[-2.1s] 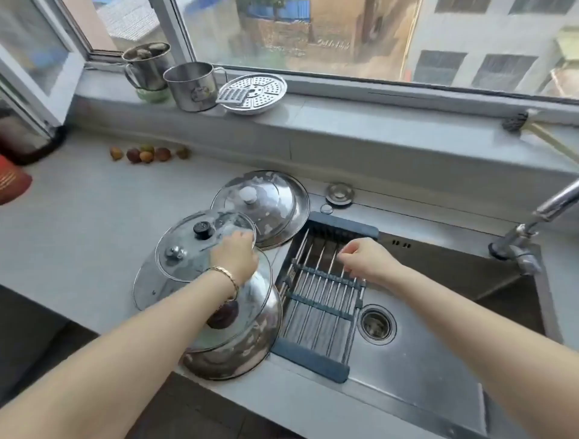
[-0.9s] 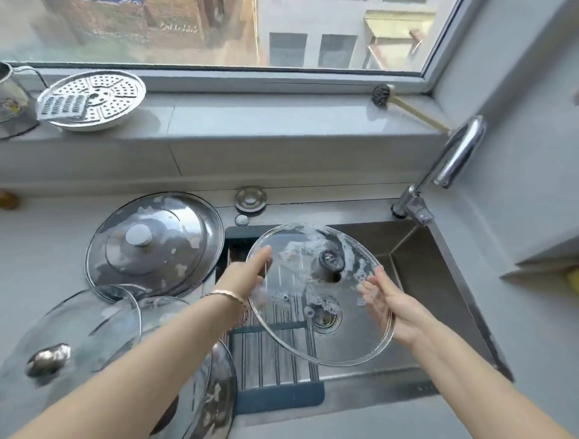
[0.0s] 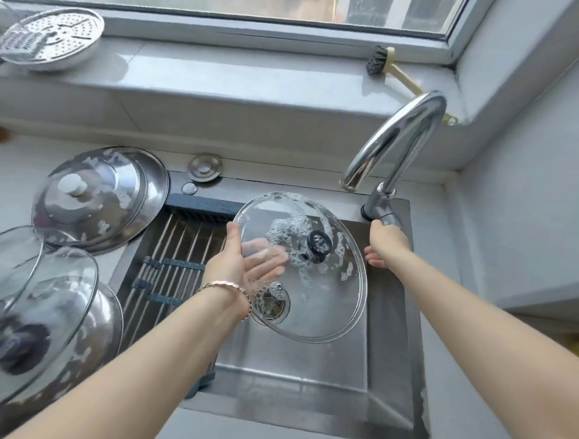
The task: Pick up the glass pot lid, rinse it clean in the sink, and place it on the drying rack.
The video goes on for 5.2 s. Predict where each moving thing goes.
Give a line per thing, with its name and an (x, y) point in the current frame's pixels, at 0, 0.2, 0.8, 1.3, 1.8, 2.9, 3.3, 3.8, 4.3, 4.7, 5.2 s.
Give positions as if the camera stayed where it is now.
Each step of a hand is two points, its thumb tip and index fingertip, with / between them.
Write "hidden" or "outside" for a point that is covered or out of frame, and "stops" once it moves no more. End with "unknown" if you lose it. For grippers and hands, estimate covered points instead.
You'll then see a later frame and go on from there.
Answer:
small glass lid with black knob: (299, 267) (300, 265) (299, 255) (289, 254) (297, 249) (302, 297) (299, 272) (295, 286) (302, 272) (308, 249) (285, 232)
left hand: (237, 218)/(271, 244) (238, 217)/(272, 240) (239, 212)/(273, 234) (235, 208)/(266, 232) (242, 212)/(273, 233) (264, 230)/(281, 264) (247, 218)/(269, 253) (262, 228)/(280, 265) (280, 228)/(294, 260) (252, 205)/(277, 232) (221, 207)/(256, 231)
right hand: (377, 225)/(367, 238) (382, 230)/(373, 244) (339, 241)/(373, 231) (383, 235)/(372, 248) (288, 261)/(320, 234) (279, 263)/(285, 220) (245, 254)/(266, 214) (276, 214)/(306, 199) (320, 191)/(339, 212) (258, 222)/(260, 190) (267, 270)/(307, 229)

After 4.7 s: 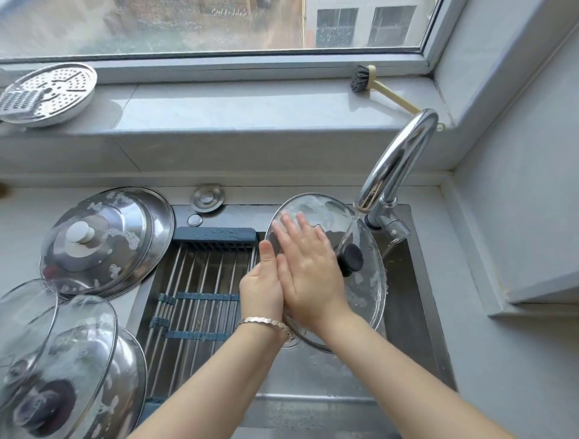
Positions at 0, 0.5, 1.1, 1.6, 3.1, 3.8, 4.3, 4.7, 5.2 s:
small glass lid with black knob: (327, 270) (303, 256) (322, 303) (328, 280) (341, 307) (301, 293) (323, 294) (313, 285) (306, 280)
left hand: (268, 234)/(295, 257) (238, 240)/(274, 258) (247, 284)/(280, 300) (330, 248)/(337, 278) (276, 267)/(294, 275) (262, 249)/(270, 259) (270, 257)/(286, 265) (262, 247)/(276, 257) (261, 241)/(271, 253)
right hand: (277, 250)/(273, 218) (291, 296)/(322, 249) (372, 259)/(365, 267) (335, 289)/(334, 284) (274, 307)/(272, 258) (299, 290)/(331, 267) (307, 290)/(299, 248) (304, 291)/(296, 249) (316, 270)/(342, 228)

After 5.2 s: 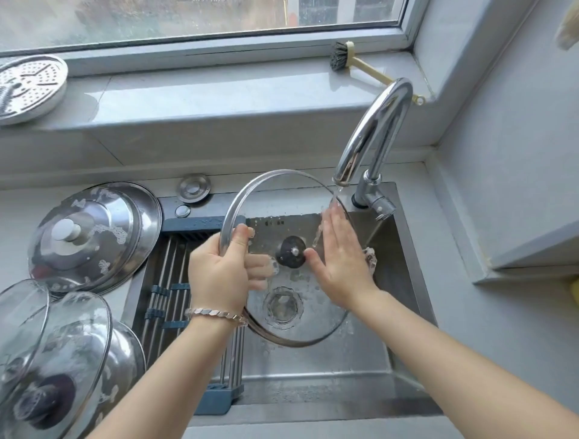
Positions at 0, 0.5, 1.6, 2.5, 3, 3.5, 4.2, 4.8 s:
small glass lid with black knob: (291, 257) (301, 221) (317, 247) (324, 270) (327, 273) (325, 226) (277, 276) (307, 272)
left hand: (244, 222)/(255, 232) (274, 228)/(270, 235) (253, 253)/(263, 259) (307, 268)/(302, 292) (251, 249)/(270, 271) (249, 240)/(271, 240) (219, 239)/(235, 250) (236, 239)/(248, 259)
right hand: (303, 248)/(326, 206) (311, 288)/(301, 297) (376, 210)/(370, 211) (354, 219)/(355, 242) (382, 244)/(375, 246) (385, 182)/(381, 176) (379, 211)/(364, 233) (351, 232)/(348, 256)

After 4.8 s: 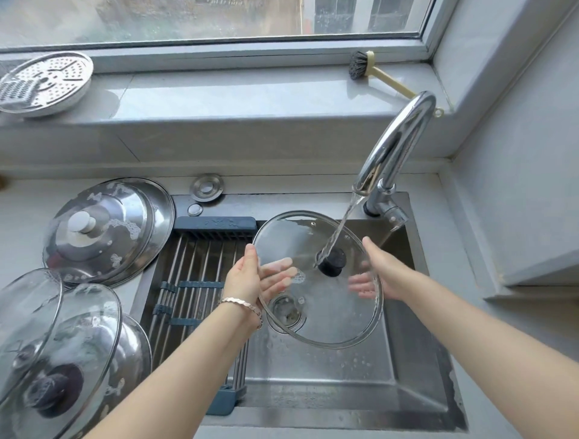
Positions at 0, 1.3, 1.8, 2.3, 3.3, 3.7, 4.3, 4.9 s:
small glass lid with black knob: (318, 278) (291, 278) (317, 313) (263, 266) (267, 281) (284, 283) (323, 272) (271, 293)
left hand: (250, 241)/(261, 262) (283, 247)/(284, 255) (264, 271)/(247, 277) (192, 234)/(207, 235) (255, 272)/(243, 296) (242, 245)/(254, 253) (332, 230)/(325, 252) (269, 246)/(275, 258)
right hand: (363, 240)/(359, 264) (299, 340)/(299, 269) (361, 306)/(358, 298) (311, 270)/(307, 257) (303, 215)/(301, 243) (343, 234)/(342, 256) (385, 245)/(385, 246) (287, 286)/(288, 271)

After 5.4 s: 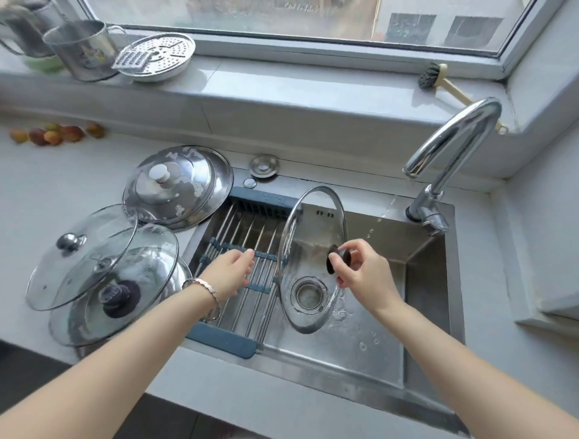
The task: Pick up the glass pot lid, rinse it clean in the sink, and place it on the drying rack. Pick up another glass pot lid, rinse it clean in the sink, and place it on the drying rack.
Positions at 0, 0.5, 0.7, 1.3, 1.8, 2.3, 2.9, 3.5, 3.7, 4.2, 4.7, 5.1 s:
small glass lid with black knob: (313, 259) (280, 261) (270, 259) (256, 251) stops
large glass lid with steel knob: (81, 256) (81, 256) (81, 256) (81, 256) (94, 260) (116, 243) (335, 284) (349, 269) (351, 262) (357, 256) (349, 251) (344, 245)
left hand: (252, 247)/(255, 264) (200, 251)/(203, 253) (180, 235)/(182, 239) (164, 228)/(169, 232) (71, 241)/(79, 238) (103, 217)/(103, 211) (276, 222)/(248, 212) (299, 212)/(316, 239) (304, 205)/(321, 231) (303, 201)/(323, 226) (299, 202)/(321, 226) (286, 207)/(313, 227)
right hand: (329, 256)/(338, 257) (270, 238)/(283, 237) (247, 238)/(264, 232) (242, 250)/(253, 237) (179, 238)/(190, 236) (186, 211)/(199, 229) (414, 263)/(397, 276) (420, 217)/(418, 245) (421, 218)/(413, 240) (430, 234)/(418, 249) (364, 242)/(395, 228) (342, 246)/(379, 221)

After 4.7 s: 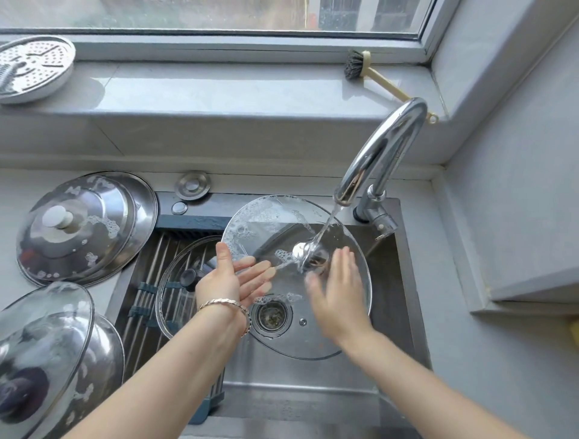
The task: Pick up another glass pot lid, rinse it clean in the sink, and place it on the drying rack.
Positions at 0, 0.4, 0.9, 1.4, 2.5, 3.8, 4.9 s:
large glass lid with steel knob: (296, 276) (288, 274) (283, 289) (308, 312) (306, 319) (282, 290) (297, 308)
left hand: (225, 238)/(256, 260) (207, 250)/(246, 265) (203, 262)/(240, 281) (232, 271)/(267, 292) (224, 253)/(263, 285) (194, 262)/(236, 283) (254, 263)/(268, 274)
right hand: (307, 271)/(340, 243) (278, 289)/(319, 244) (289, 295)/(326, 259) (262, 305)/(257, 267) (248, 315)/(241, 258) (311, 244)/(306, 232) (312, 265)/(319, 269)

